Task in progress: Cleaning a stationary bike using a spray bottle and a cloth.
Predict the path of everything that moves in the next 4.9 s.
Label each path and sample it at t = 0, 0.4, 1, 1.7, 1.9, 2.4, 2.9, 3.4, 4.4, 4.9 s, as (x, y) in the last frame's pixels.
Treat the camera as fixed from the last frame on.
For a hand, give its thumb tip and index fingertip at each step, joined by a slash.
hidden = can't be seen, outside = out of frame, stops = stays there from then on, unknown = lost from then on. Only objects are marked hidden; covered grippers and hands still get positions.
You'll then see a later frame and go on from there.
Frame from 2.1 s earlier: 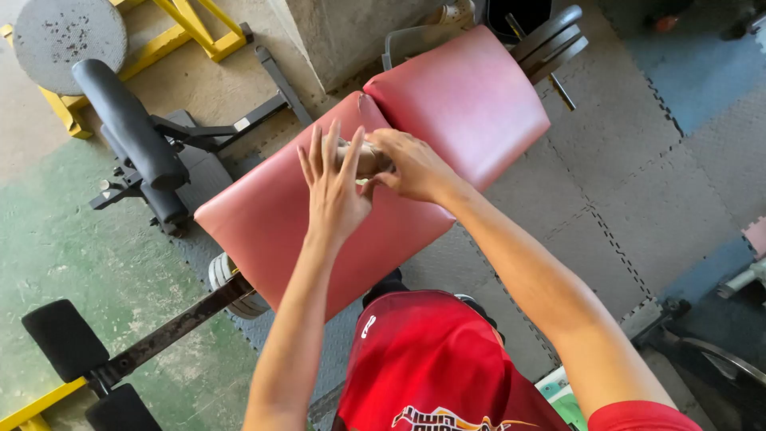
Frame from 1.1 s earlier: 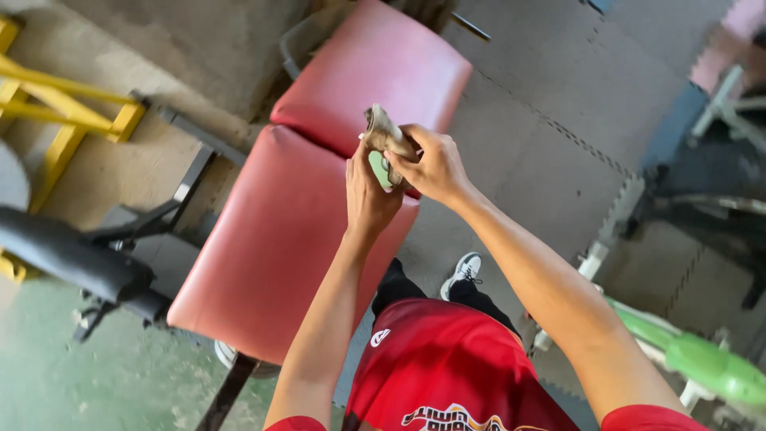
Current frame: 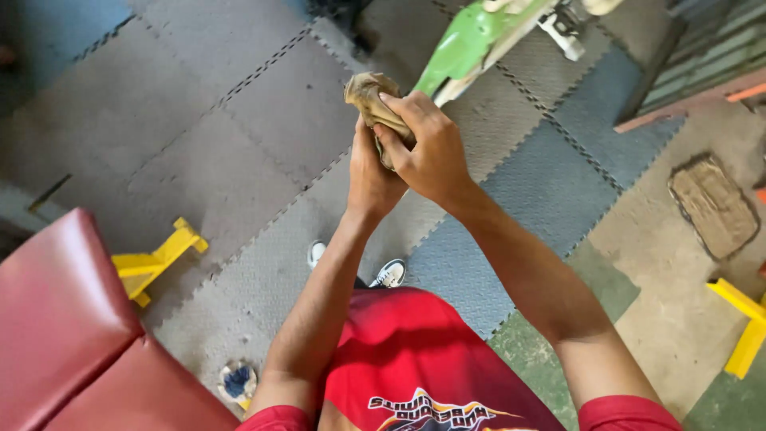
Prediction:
pale green spray bottle: (370, 171) (498, 121) (598, 97) (663, 77) (663, 92) (663, 71) (634, 37) (627, 85) (639, 88) (615, 114)
brown cleaning cloth: (375, 108) (573, 78) outside outside outside (583, 22) (607, 5) (601, 33) (611, 24) (562, 52)
left hand: (413, 148)/(374, 102) (518, 128)/(494, 83) (621, 90)/(610, 75) (679, 55)/(653, 55) (675, 73)/(648, 64) (671, 52)/(647, 24) (646, 40)/(630, 5) (627, 83)/(612, 63) (645, 81)/(624, 68) (620, 103)/(593, 89)
right hand: (379, 127)/(385, 98) (579, 84)/(590, 68) outside outside outside (579, 27)/(565, 19) (619, 13)/outside (607, 47)/(588, 29) (604, 59)/(588, 35) (580, 50)/(554, 25)

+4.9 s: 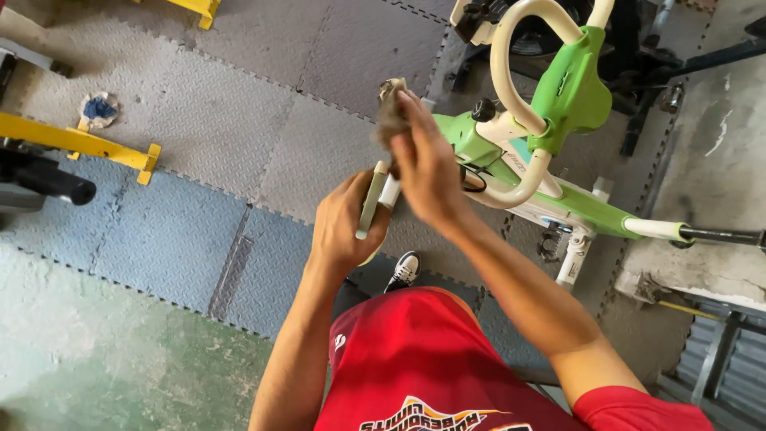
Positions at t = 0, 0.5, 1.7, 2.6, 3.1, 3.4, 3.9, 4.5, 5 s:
pale green spray bottle: (371, 210) (333, 200) (395, 212) (473, 238) (461, 232) (442, 228) (430, 230) (432, 253) (558, 225)
brown cleaning cloth: (391, 117) (375, 93) (489, 154) (559, 171) (515, 167) (514, 141) (488, 184) (489, 195) (605, 167)
left hand: (382, 207)/(381, 174) (341, 195)/(344, 153) (401, 213)/(409, 174) (486, 234)/(481, 213) (470, 240)/(478, 199) (453, 230)/(458, 193) (440, 238)/(447, 201) (450, 244)/(466, 214) (577, 203)/(572, 182)
right hand: (402, 135)/(414, 96) (372, 84)/(377, 66) (475, 174)/(473, 146) (576, 179)/(576, 155) (481, 196)/(480, 175) (459, 159)/(469, 164) (485, 198)/(485, 181) (495, 215)/(488, 198) (623, 168)/(624, 155)

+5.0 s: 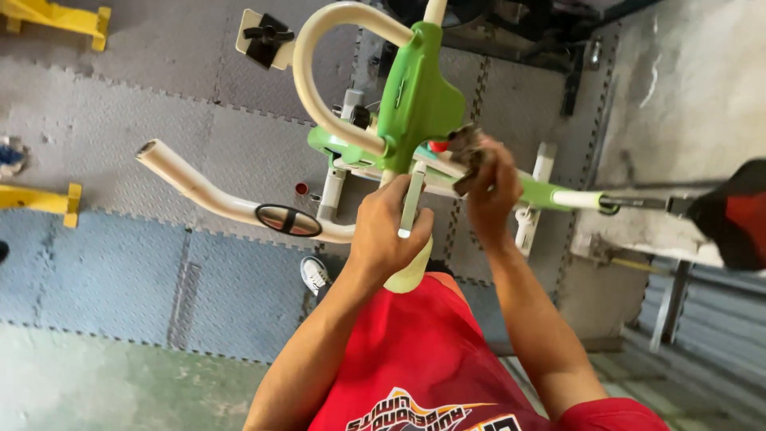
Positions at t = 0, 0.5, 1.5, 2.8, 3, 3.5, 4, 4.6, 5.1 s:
pale green spray bottle: (410, 233) (428, 230) (421, 226) (403, 265) (394, 278) (377, 299) (350, 298) (324, 291) (315, 283)
brown cleaning cloth: (468, 158) (428, 99) (448, 127) (416, 173) (421, 191) (356, 174) (313, 129) (345, 136) (333, 141)
left hand: (424, 209)/(419, 188) (432, 206)/(421, 180) (427, 217)/(424, 187) (399, 251)/(394, 220) (382, 255)/(376, 233) (366, 281)/(352, 249) (345, 280)/(343, 250) (318, 263)/(321, 230) (305, 253)/(304, 219)
right hand: (483, 157)/(482, 144) (429, 119)/(427, 85) (451, 146)/(436, 121) (424, 191)/(406, 180) (433, 189)/(423, 176) (363, 198)/(341, 179) (308, 121)/(289, 92) (328, 166)/(299, 149) (329, 195)/(304, 184)

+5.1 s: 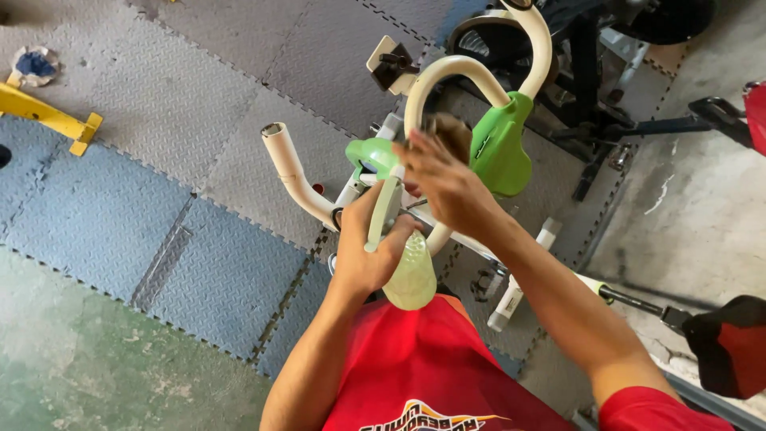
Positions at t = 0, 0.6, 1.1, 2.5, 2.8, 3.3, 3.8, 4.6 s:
pale green spray bottle: (403, 251) (441, 237) (404, 232) (370, 212) (372, 209) (374, 206) (346, 199) (322, 181)
brown cleaning cloth: (445, 138) (457, 69) (422, 81) (431, 76) (437, 95) (440, 64) (449, 88) (323, 74)
left hand: (406, 221)/(414, 191) (445, 197)/(448, 186) (396, 204)/(406, 172) (373, 199)/(380, 164) (374, 196)/(383, 163) (376, 196)/(385, 160) (342, 172)/(341, 143) (320, 164)/(311, 129)
right hand: (418, 184)/(403, 165) (468, 72)/(462, 44) (426, 73)/(431, 77) (400, 101)/(393, 63) (447, 115)/(450, 66) (410, 90)/(389, 65) (465, 95)/(459, 76) (334, 101)/(318, 86)

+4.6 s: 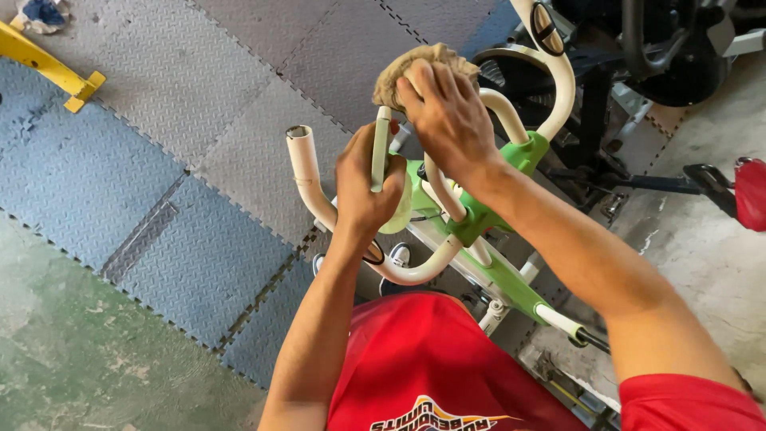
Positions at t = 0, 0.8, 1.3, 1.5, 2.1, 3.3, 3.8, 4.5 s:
pale green spray bottle: (389, 177) (396, 178) (399, 168) (401, 163) (408, 164) (407, 165) (409, 165) (418, 185)
brown cleaning cloth: (416, 74) (417, 100) (425, 61) (403, 55) (410, 50) (469, 40) (438, 74) (559, 56)
left hand: (391, 160)/(394, 125) (401, 162)/(403, 125) (407, 163)/(405, 127) (413, 163)/(409, 126) (418, 167)/(413, 130) (418, 169)/(413, 128) (421, 168)/(417, 126) (427, 170)/(436, 133)
right hand: (419, 103)/(408, 84) (443, 113)/(436, 104) (445, 66)/(431, 50) (416, 57)/(409, 44) (413, 70)/(411, 51) (466, 61)/(471, 38) (446, 78)/(444, 65) (569, 62)/(578, 41)

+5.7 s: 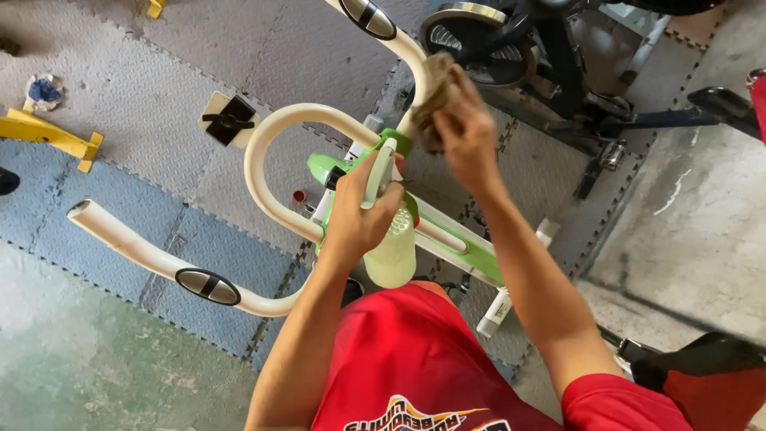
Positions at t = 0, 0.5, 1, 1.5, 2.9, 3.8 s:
pale green spray bottle: (388, 227) (379, 225) (368, 231) (365, 239) (323, 235) (293, 179)
brown cleaning cloth: (433, 98) (402, 63) (400, 94) (400, 47) (424, 151) (335, 36)
left hand: (394, 184)/(398, 165) (377, 189)/(389, 162) (374, 192)/(386, 166) (367, 198)/(380, 170) (325, 199)/(343, 172) (263, 141)/(260, 105)
right hand: (441, 112)/(441, 82) (415, 65)/(426, 34) (409, 112)/(422, 79) (410, 42)/(390, 42) (422, 160)/(416, 147) (345, 49)/(335, 20)

